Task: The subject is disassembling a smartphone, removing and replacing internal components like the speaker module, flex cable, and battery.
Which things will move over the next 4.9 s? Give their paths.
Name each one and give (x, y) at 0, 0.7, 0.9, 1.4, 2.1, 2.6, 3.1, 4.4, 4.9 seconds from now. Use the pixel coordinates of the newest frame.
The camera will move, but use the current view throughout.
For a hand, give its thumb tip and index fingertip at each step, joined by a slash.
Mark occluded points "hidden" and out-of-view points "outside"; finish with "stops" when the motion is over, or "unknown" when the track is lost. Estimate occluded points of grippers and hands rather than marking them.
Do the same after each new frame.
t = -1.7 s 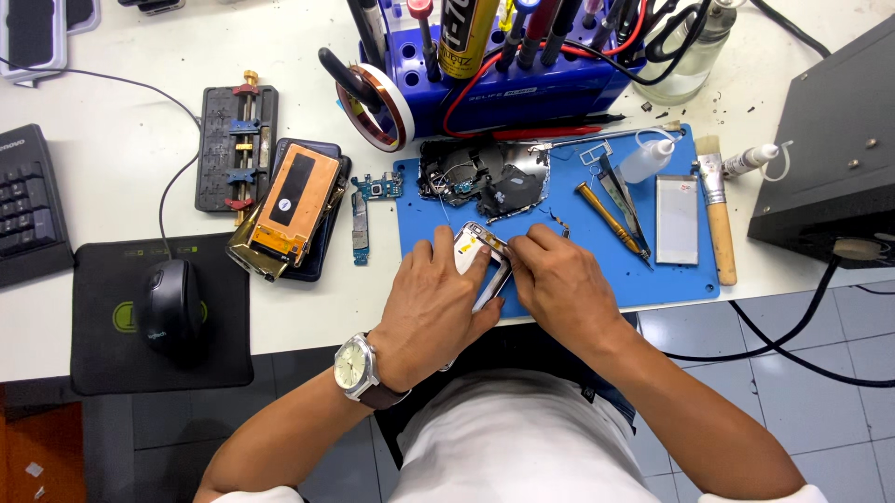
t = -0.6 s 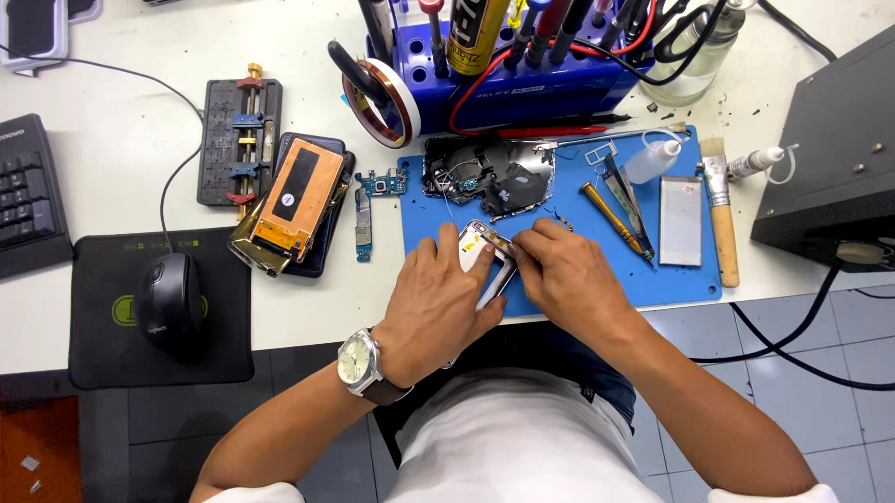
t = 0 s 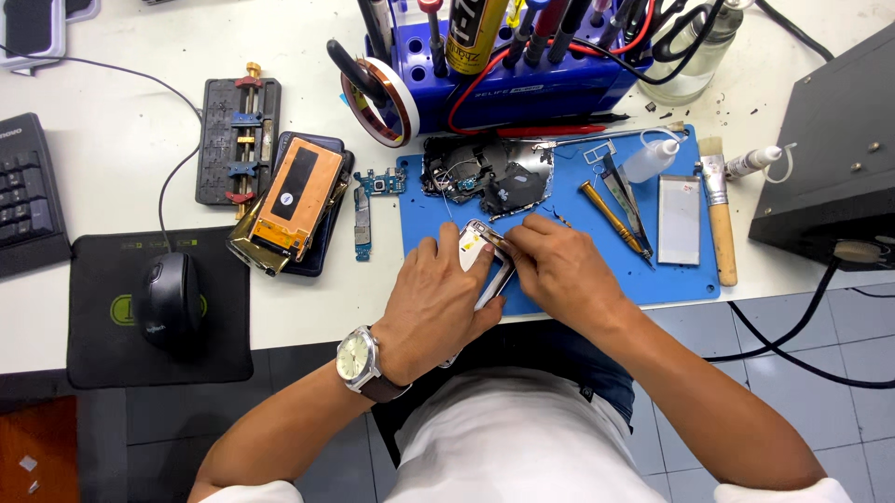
left hand: (495, 300)/(486, 249) (496, 299)/(487, 248) (493, 298)/(487, 246) (494, 297)/(487, 247) (493, 294)/(488, 244) (493, 295)/(488, 246) (495, 295)/(488, 245) (491, 289)/(489, 240) (491, 283)/(485, 230)
right hand: (511, 240)/(510, 253) (514, 243)/(515, 253) (509, 240)/(514, 254) (507, 239)/(515, 253) (516, 240)/(518, 250) (513, 238)/(519, 250) (513, 243)/(514, 242) (515, 237)/(510, 244) (532, 231)/(530, 231)

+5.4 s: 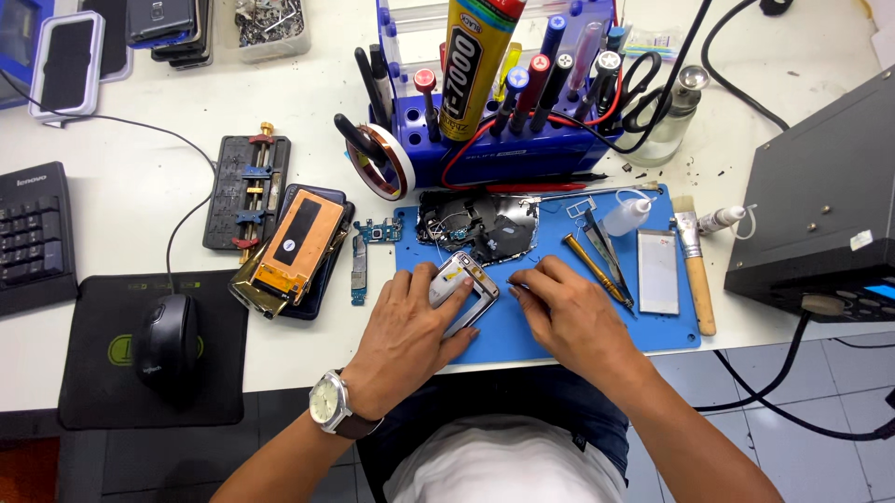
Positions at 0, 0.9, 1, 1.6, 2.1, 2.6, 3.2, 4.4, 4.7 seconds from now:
left hand: (470, 329)/(471, 281) (482, 305)/(474, 262) (479, 301)/(471, 259) (475, 323)/(448, 268) (478, 318)/(449, 259) (480, 326)/(443, 274) stops
right hand: (516, 291)/(510, 282) (524, 278)/(519, 281) (525, 278)/(524, 283) (526, 272)/(512, 266) (517, 286)/(510, 271) (519, 308)/(513, 294) (520, 306)/(511, 306) (506, 301)/(497, 293) (495, 290)/(485, 284)

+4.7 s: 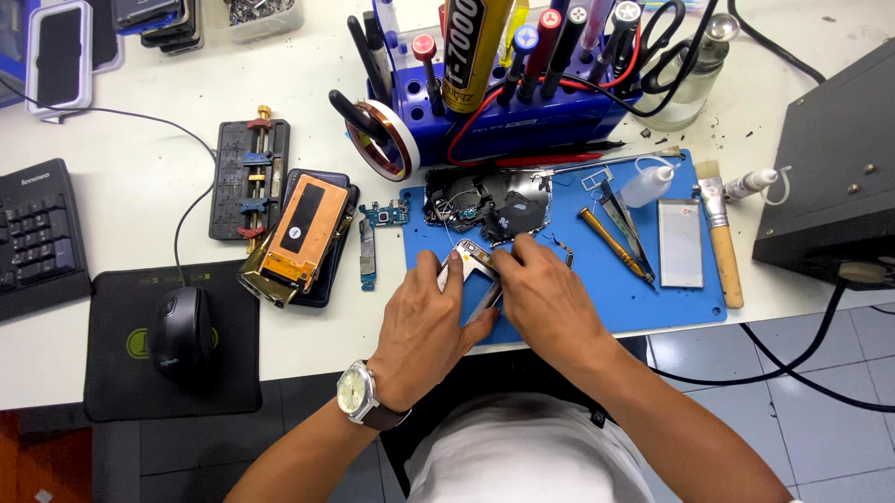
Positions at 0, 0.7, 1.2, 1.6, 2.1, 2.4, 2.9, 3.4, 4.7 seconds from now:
silver phone midframe: (468, 288) (470, 275) (469, 253) (502, 282) (496, 298) (483, 298) stops
thin dark-handled blade tool: hidden (545, 275) (548, 281) (564, 260) (551, 259) (579, 265) (567, 285) (563, 280) (559, 273)
left hand: (493, 310)/(455, 257) (487, 300)/(459, 233) (476, 230)/(443, 207) (481, 288)/(413, 207) (510, 340)/(504, 261) (499, 338)/(489, 262) stops
right hand: (507, 269)/(497, 263) (527, 273)/(514, 263) (502, 284)/(495, 265) (539, 258)/(518, 268) (522, 257)/(514, 238) (557, 257)/(542, 248) (556, 279)/(543, 275) (553, 276)/(545, 279) (542, 266)/(535, 272)

